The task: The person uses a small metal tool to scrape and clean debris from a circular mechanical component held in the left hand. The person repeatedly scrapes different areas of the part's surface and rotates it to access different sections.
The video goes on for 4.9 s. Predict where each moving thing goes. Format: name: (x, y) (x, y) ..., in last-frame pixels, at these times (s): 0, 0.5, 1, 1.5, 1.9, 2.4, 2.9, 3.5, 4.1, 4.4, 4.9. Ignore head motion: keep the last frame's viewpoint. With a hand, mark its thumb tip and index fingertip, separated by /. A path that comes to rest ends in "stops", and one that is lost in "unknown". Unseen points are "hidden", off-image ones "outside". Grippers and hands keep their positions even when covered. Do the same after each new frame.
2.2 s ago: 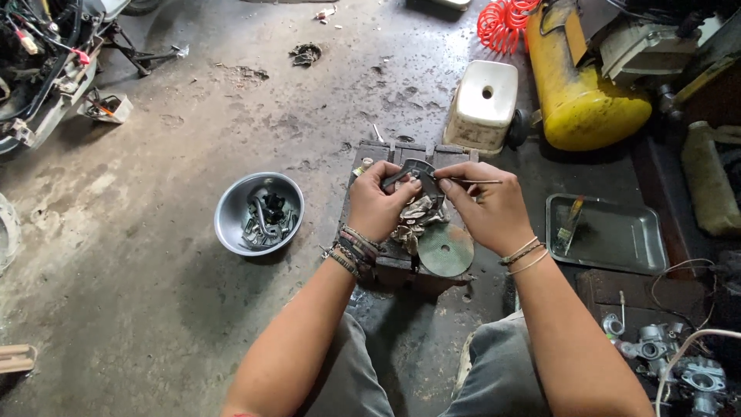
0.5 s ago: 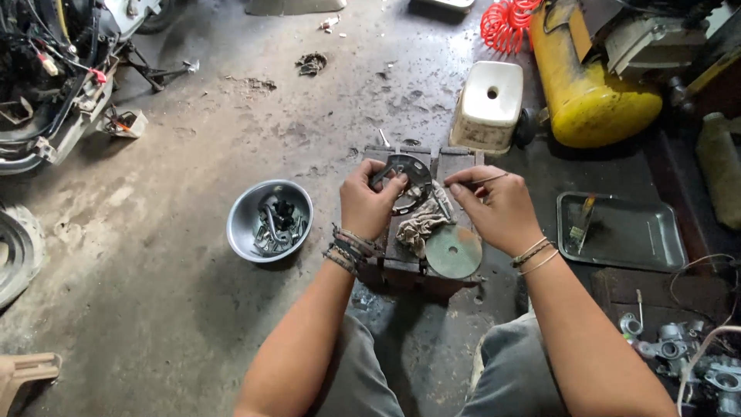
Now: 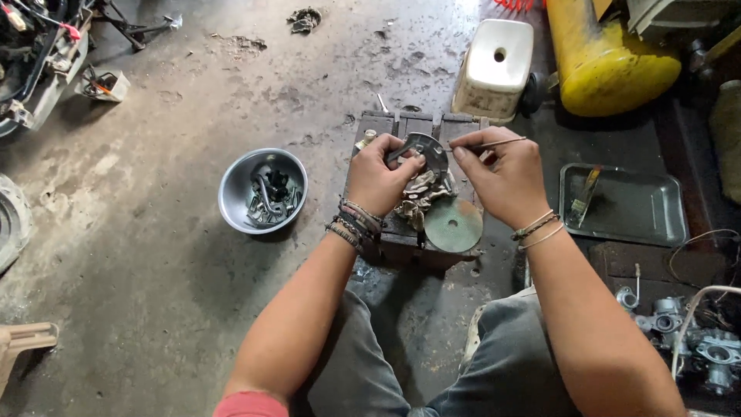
dark horseshoe-shaped metal plate: (419, 160) (420, 157) (420, 156) (426, 163) (423, 163) (428, 167) (427, 168) (420, 157) (425, 158) (406, 150) (430, 176)
left hand: (424, 159)/(412, 156) (423, 155)/(412, 154) (426, 156)/(415, 152) (432, 161)/(420, 156) (432, 157)/(421, 154) (437, 163)/(426, 158) (425, 158)/(417, 158) (413, 149)/(406, 149) (426, 155)/(415, 153) (395, 137)/(388, 142) (440, 170)/(428, 155)
right hand: (457, 154)/(456, 148) (450, 148)/(445, 142) (449, 148)/(441, 142) (455, 147)/(447, 143) (449, 149)/(442, 140) (449, 150)/(443, 142) (454, 147)/(449, 147) (459, 146)/(452, 145) (457, 141)/(450, 138) (454, 146)/(449, 144) (446, 147)/(440, 143)

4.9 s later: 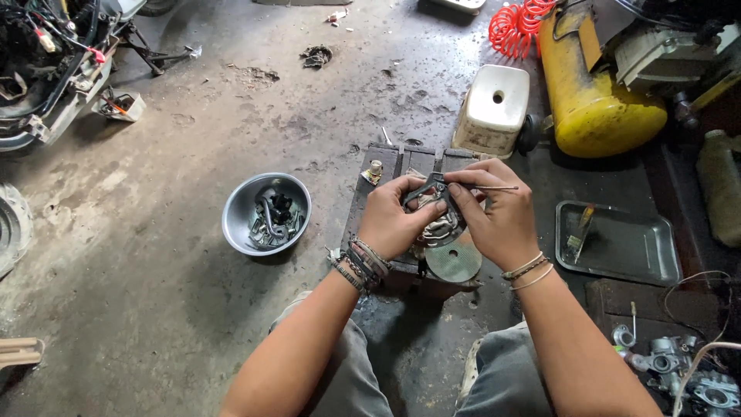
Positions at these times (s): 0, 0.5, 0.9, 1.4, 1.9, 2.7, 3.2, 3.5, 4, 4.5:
dark horseshoe-shaped metal plate: (435, 208) (434, 216) (432, 220) (431, 222) (429, 222) (416, 197) (438, 217) (436, 216) (435, 220) (437, 228)
thin metal scraping tool: (480, 188) (482, 189) (478, 191) (477, 187) (473, 189) (496, 186) (485, 191) (482, 192) (481, 190) (473, 200)
left hand: (445, 203)/(434, 189) (440, 211)/(430, 192) (435, 214)/(427, 194) (436, 218)/(430, 199) (437, 221)/(430, 202) (422, 194)/(408, 178) (443, 213)/(436, 193) (444, 213)/(435, 194) (441, 219)/(434, 200) (444, 225)/(436, 206)
right hand: (452, 183)/(446, 179) (454, 185)/(449, 181) (449, 190)/(448, 187) (453, 192)/(454, 188) (454, 197)/(454, 194) (475, 181)/(466, 177) (466, 186)/(462, 183) (462, 186)/(457, 184) (464, 187)/(458, 183) (456, 196)/(448, 191)

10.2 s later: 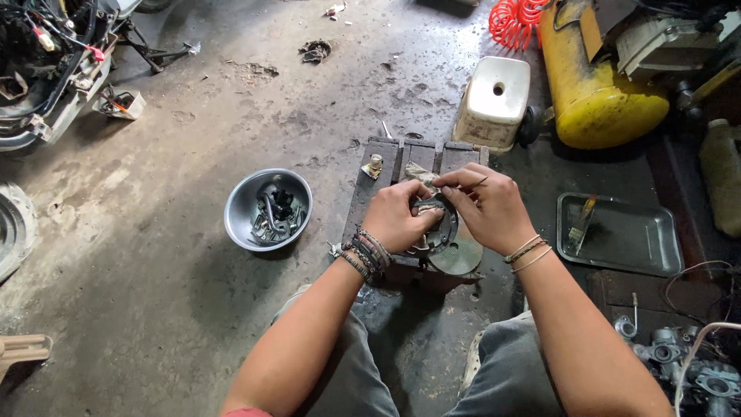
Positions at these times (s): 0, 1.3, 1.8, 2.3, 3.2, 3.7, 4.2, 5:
thin metal scraping tool: (465, 189) (466, 185) (474, 183) (471, 187) (462, 190) (483, 183) (485, 179) (475, 179)
left hand: (438, 212)/(431, 201) (434, 207)/(427, 197) (437, 208)/(430, 198) (433, 210)/(426, 199) (435, 213)/(427, 201) (432, 213)/(422, 174) (440, 210)/(429, 196) (437, 206)/(426, 196)
right hand: (448, 187)/(439, 183) (449, 184)/(439, 180) (455, 183)/(443, 181) (447, 187)/(438, 184) (449, 191)/(439, 188) (465, 181)/(452, 174) (457, 178)/(447, 172) (451, 180)/(446, 173)

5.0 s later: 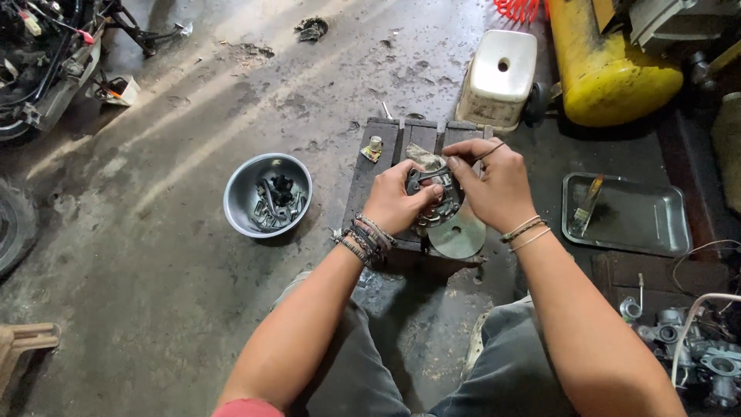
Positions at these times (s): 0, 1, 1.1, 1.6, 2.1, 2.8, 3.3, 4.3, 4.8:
right hand: (453, 160)/(447, 153) (445, 164)/(439, 158) (452, 162)/(444, 155) (439, 166)/(431, 160) (446, 161)/(439, 156) (450, 156)/(443, 150) (445, 160)/(436, 154) (454, 157)/(448, 147) (458, 153)/(451, 145)

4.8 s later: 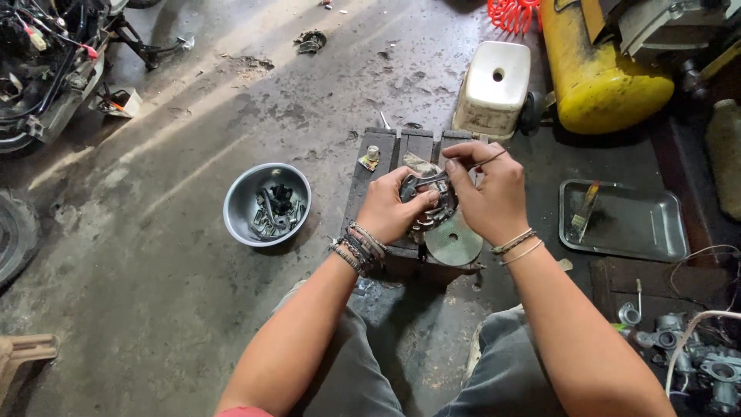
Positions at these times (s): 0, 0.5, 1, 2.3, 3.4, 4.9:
dark horseshoe-shaped metal plate: (427, 200) (433, 210) (434, 209) (434, 206) (440, 201) (440, 211)
thin metal scraping tool: (478, 164) (468, 170) (475, 168) (504, 152) (484, 164) (485, 166)
left hand: (436, 191)/(427, 183) (446, 196)/(438, 190) (439, 197)/(430, 194) (441, 196)/(432, 188) (445, 191)/(441, 188) (441, 200)/(441, 197)
right hand: (454, 162)/(446, 154) (440, 169)/(434, 163) (445, 169)/(438, 162) (485, 152)/(476, 145) (451, 161)/(445, 157) (460, 161)/(452, 156)

